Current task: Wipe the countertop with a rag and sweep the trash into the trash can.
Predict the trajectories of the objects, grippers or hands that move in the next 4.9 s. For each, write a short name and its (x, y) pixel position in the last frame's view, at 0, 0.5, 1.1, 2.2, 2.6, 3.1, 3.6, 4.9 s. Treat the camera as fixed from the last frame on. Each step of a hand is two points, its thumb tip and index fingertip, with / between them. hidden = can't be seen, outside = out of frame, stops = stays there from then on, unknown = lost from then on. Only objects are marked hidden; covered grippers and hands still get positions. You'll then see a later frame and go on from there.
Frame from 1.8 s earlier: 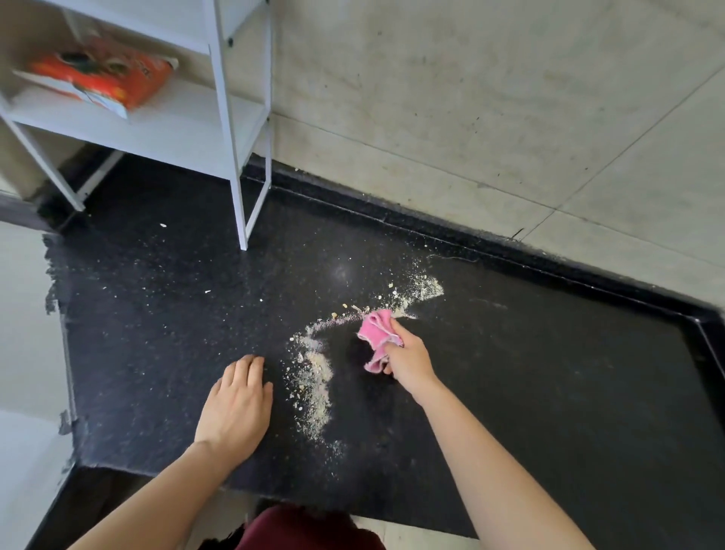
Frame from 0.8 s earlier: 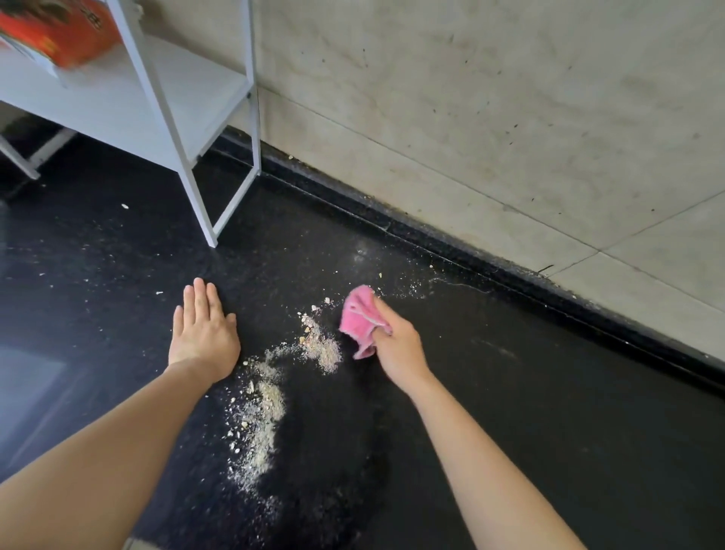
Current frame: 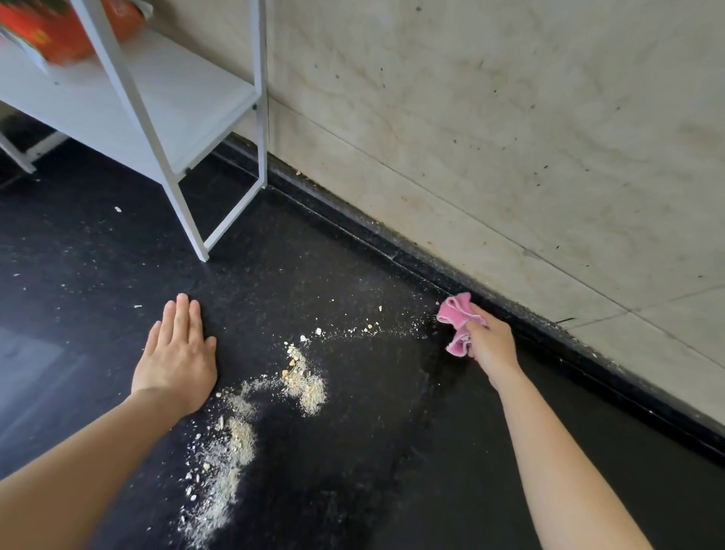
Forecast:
pink rag: (458, 320) (442, 300) (363, 295) (450, 323) (436, 295) (408, 296) (412, 322) (356, 257)
left hand: (207, 332)/(186, 297) (208, 331)/(185, 296) (206, 331)/(183, 295) (207, 331)/(185, 295) (206, 330)/(183, 294) (206, 330)/(185, 294) (205, 331)/(184, 295) (137, 347)/(101, 309)
right hand: (466, 329)/(457, 303) (454, 296)/(438, 307) (378, 298)/(355, 272) (464, 334)/(447, 305) (449, 306)/(428, 302) (411, 301)/(398, 281) (426, 347)/(423, 307) (376, 265)/(366, 246)

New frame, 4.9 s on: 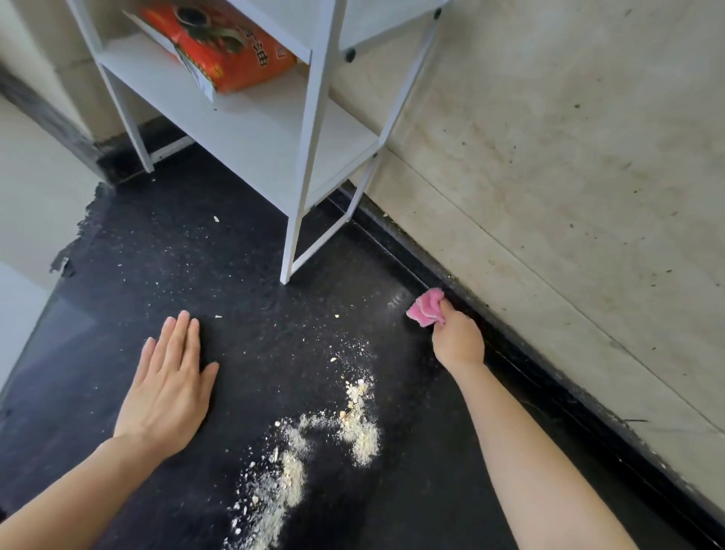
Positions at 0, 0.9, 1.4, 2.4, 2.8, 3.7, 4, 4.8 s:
pink rag: (426, 307) (280, 325) (420, 349) (364, 413) (280, 438) outside outside outside
pile of pale crumbs: (291, 467) (291, 467) (291, 467) (284, 466) (266, 511) (262, 460) stops
left hand: (215, 361)/(190, 316) (210, 358)/(185, 317) (111, 442)/(85, 390) (116, 439)/(87, 395) (117, 440)/(95, 394) outside outside outside
right hand: (446, 321)/(437, 298) (302, 340)/(288, 303) (440, 386)/(426, 342) (382, 446)/(368, 391) (297, 449)/(273, 411) outside outside outside

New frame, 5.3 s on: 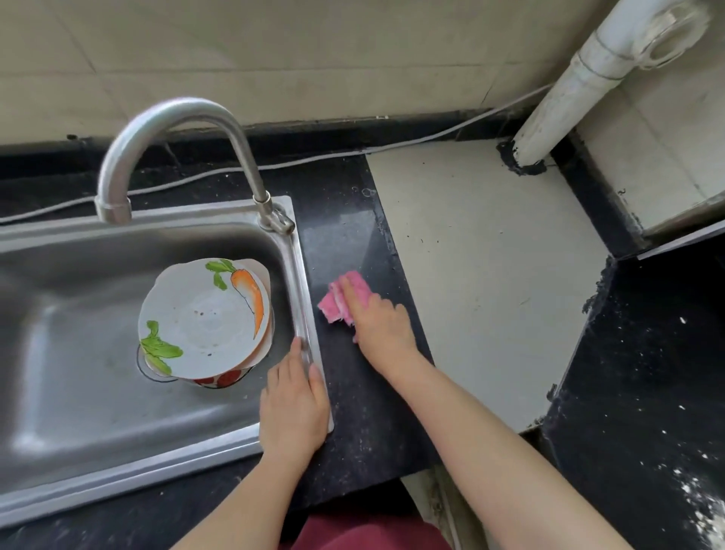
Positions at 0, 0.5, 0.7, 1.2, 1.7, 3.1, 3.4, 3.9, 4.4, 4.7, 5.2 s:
pink rag: (343, 298) (299, 300) (339, 256) (343, 283) (373, 222) (399, 160) (456, 213) (436, 236) (427, 302) (543, 335) (535, 369)
left hand: (310, 365)/(297, 340) (313, 367)/(298, 340) (310, 365)/(296, 337) (311, 364)/(296, 336) (303, 317)/(291, 304) (285, 243)/(272, 247) (284, 243)/(272, 249) (283, 243)/(271, 250) (359, 296)/(343, 267) (373, 323)/(359, 293) (374, 324)/(357, 298)
right hand: (354, 327)/(347, 272) (324, 315)/(301, 272) (361, 269)/(340, 227) (361, 307)/(346, 254) (391, 251)/(379, 202) (408, 187)/(409, 145) (450, 238)/(467, 193) (436, 263)/(447, 217) (436, 327)/(443, 278) (555, 364)/(555, 326) (538, 396)/(551, 346)

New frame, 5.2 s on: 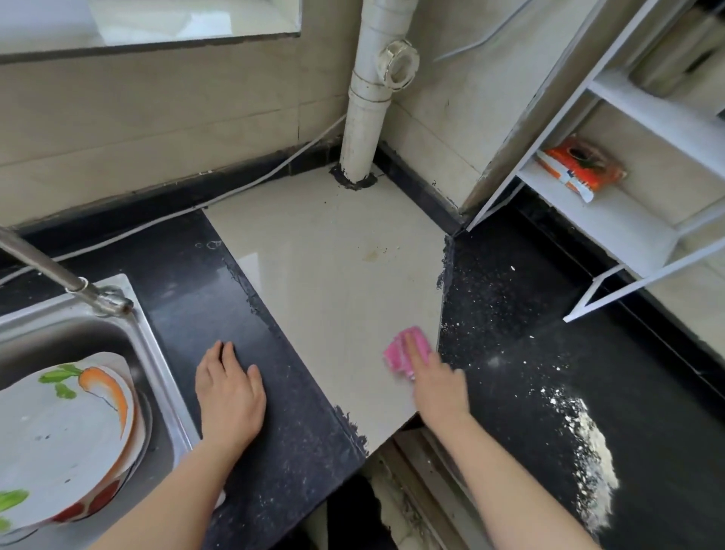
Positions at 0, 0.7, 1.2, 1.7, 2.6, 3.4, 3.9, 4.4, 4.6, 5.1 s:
pink rag: (406, 352) (278, 236) (314, 193) (330, 199) (342, 210) (378, 191) (416, 242) (383, 263) (443, 283) (430, 263)
left hand: (247, 368)/(223, 348) (251, 252)/(232, 240) (249, 253)/(232, 242) (251, 254)/(232, 243) (252, 251)/(233, 240) (330, 267)/(312, 259) stops
right hand: (417, 374)/(409, 326) (298, 246)/(282, 210) (322, 201)/(321, 182) (333, 192)/(329, 195) (347, 197)/(340, 203) (376, 189)/(369, 181) (421, 229)/(407, 236) (385, 257)/(369, 257) (444, 275)/(430, 279) (436, 257)/(424, 247)

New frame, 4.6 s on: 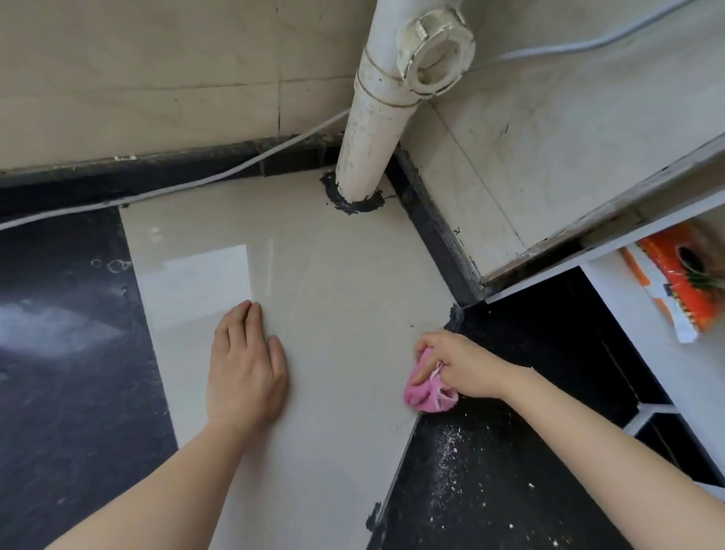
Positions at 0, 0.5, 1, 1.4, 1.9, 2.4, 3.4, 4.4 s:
pink rag: (429, 387) (422, 343) (436, 341) (396, 339) (421, 403) (445, 418) (492, 322) (556, 332)
left hand: (269, 337)/(247, 312) (270, 337)/(249, 310) (272, 334)/(250, 307) (272, 337)/(254, 308) (268, 338)/(255, 308) (271, 346)/(264, 321) (404, 359)/(386, 333) (401, 357)/(389, 331)
right hand: (434, 376)/(413, 375) (432, 337)/(421, 318) (441, 333)/(434, 323) (398, 329)/(395, 325) (430, 387)/(420, 386) (450, 405)/(439, 400) (508, 317)/(494, 304) (559, 329)/(547, 325)

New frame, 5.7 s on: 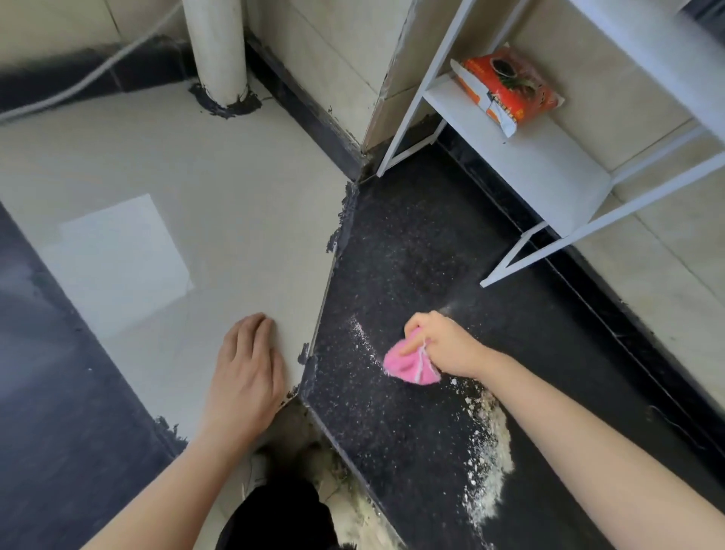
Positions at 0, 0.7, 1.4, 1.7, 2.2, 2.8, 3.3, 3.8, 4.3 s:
pink rag: (410, 361) (410, 406) (447, 373) (431, 284) (507, 322) (484, 361) (436, 270) (520, 342) (474, 397)
pile of pale crumbs: (488, 451) (488, 451) (488, 451) (488, 451) (488, 451) (488, 451) (488, 451) (488, 451) (461, 447)
left hand: (269, 356)/(260, 335) (269, 355)/(263, 333) (329, 346)/(318, 320) (344, 339)/(326, 315) (343, 341)/(327, 318) stops
right hand: (418, 348)/(405, 355) (413, 384)/(393, 398) (442, 360)/(435, 358) (450, 287)/(431, 278) (510, 312)/(511, 332) (490, 354)/(475, 365) (460, 285)/(444, 260) (527, 345)/(515, 347) (490, 408)/(475, 403)

